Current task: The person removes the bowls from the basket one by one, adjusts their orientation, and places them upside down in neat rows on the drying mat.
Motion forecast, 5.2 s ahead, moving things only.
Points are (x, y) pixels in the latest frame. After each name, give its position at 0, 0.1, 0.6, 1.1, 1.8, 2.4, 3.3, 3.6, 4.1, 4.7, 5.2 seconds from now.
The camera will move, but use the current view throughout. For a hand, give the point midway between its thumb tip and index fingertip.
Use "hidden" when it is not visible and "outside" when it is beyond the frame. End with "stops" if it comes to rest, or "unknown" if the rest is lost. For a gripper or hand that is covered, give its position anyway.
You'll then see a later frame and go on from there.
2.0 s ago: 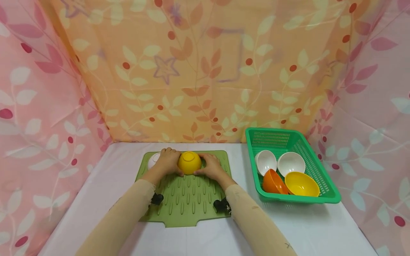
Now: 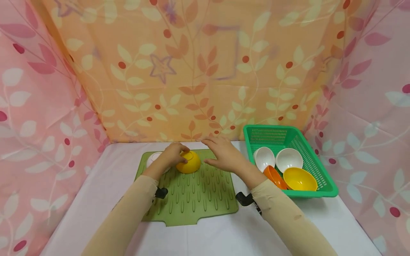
white bowl: (289, 160) (289, 160) (289, 160) (289, 160) (287, 158) (283, 156) (285, 139) (277, 140) (241, 167) (215, 186) (210, 191)
right hand: (202, 151) (209, 147) (262, 136) (288, 153) (286, 159) (284, 156) (284, 140) (275, 141) (238, 169) (211, 189) (207, 194)

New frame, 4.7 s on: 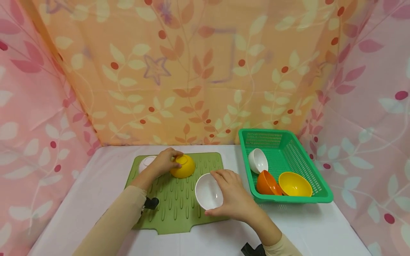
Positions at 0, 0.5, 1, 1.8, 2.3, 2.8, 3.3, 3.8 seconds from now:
white bowl: (210, 192) (205, 197) (206, 195) (207, 193) (208, 191) (206, 190) (203, 189) (199, 185)
left hand: (181, 161) (180, 161) (181, 160) (189, 191) (192, 194) (194, 198) (193, 194) (189, 192)
right hand: (206, 194) (202, 200) (202, 197) (203, 195) (204, 194) (201, 194) (200, 192) (206, 181)

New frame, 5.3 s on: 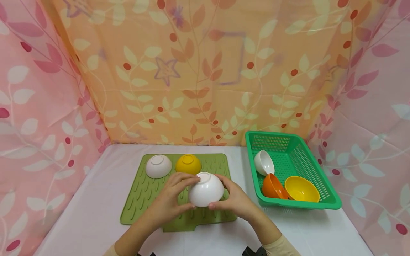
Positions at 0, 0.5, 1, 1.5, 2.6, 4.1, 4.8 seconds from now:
white bowl: (206, 189) (207, 187) (206, 189) (202, 187) (212, 161) (215, 164) (215, 164)
left hand: (197, 196) (195, 189) (196, 191) (194, 191) (206, 160) (211, 162) (218, 159)
right hand: (209, 189) (211, 186) (211, 188) (209, 188) (218, 163) stops

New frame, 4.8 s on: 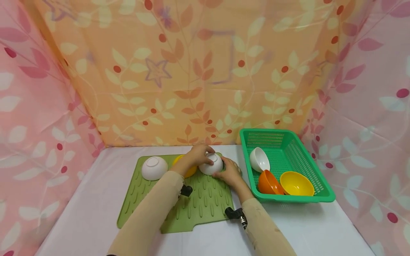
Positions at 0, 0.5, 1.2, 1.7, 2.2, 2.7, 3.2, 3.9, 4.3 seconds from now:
white bowl: (259, 160) (259, 160) (259, 160) (259, 160) (259, 160) (258, 160) (259, 153) (262, 147) (255, 152)
right hand: (216, 165) (211, 164) (248, 153) (264, 152) (261, 159) (257, 158) (258, 150) (261, 145) (255, 150)

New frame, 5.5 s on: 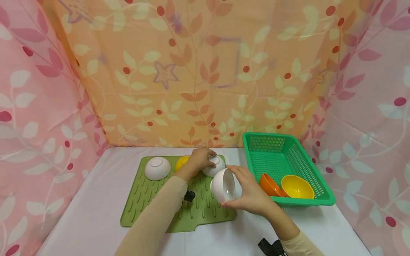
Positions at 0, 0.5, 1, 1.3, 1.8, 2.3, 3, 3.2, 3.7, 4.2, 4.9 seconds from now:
white bowl: (226, 186) (220, 192) (219, 193) (219, 191) (217, 190) (214, 192) (209, 197) stops
left hand: (216, 161) (216, 161) (213, 154) (205, 158) (193, 190) (201, 198) (206, 201) (206, 200) (202, 195) stops
right hand: (222, 186) (219, 191) (218, 192) (219, 192) (218, 190) (216, 191) (213, 198) (213, 200) (213, 198) (215, 195) (212, 199)

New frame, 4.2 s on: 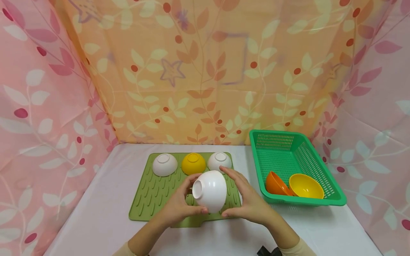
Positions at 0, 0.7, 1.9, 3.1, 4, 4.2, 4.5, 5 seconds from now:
white bowl: (209, 192) (212, 193) (213, 191) (161, 184) (157, 191) stops
left hand: (205, 193) (207, 195) (204, 192) (153, 186) (150, 192) stops
right hand: (220, 193) (217, 196) (220, 190) (165, 184) (159, 192) (159, 192) (160, 192) (172, 177)

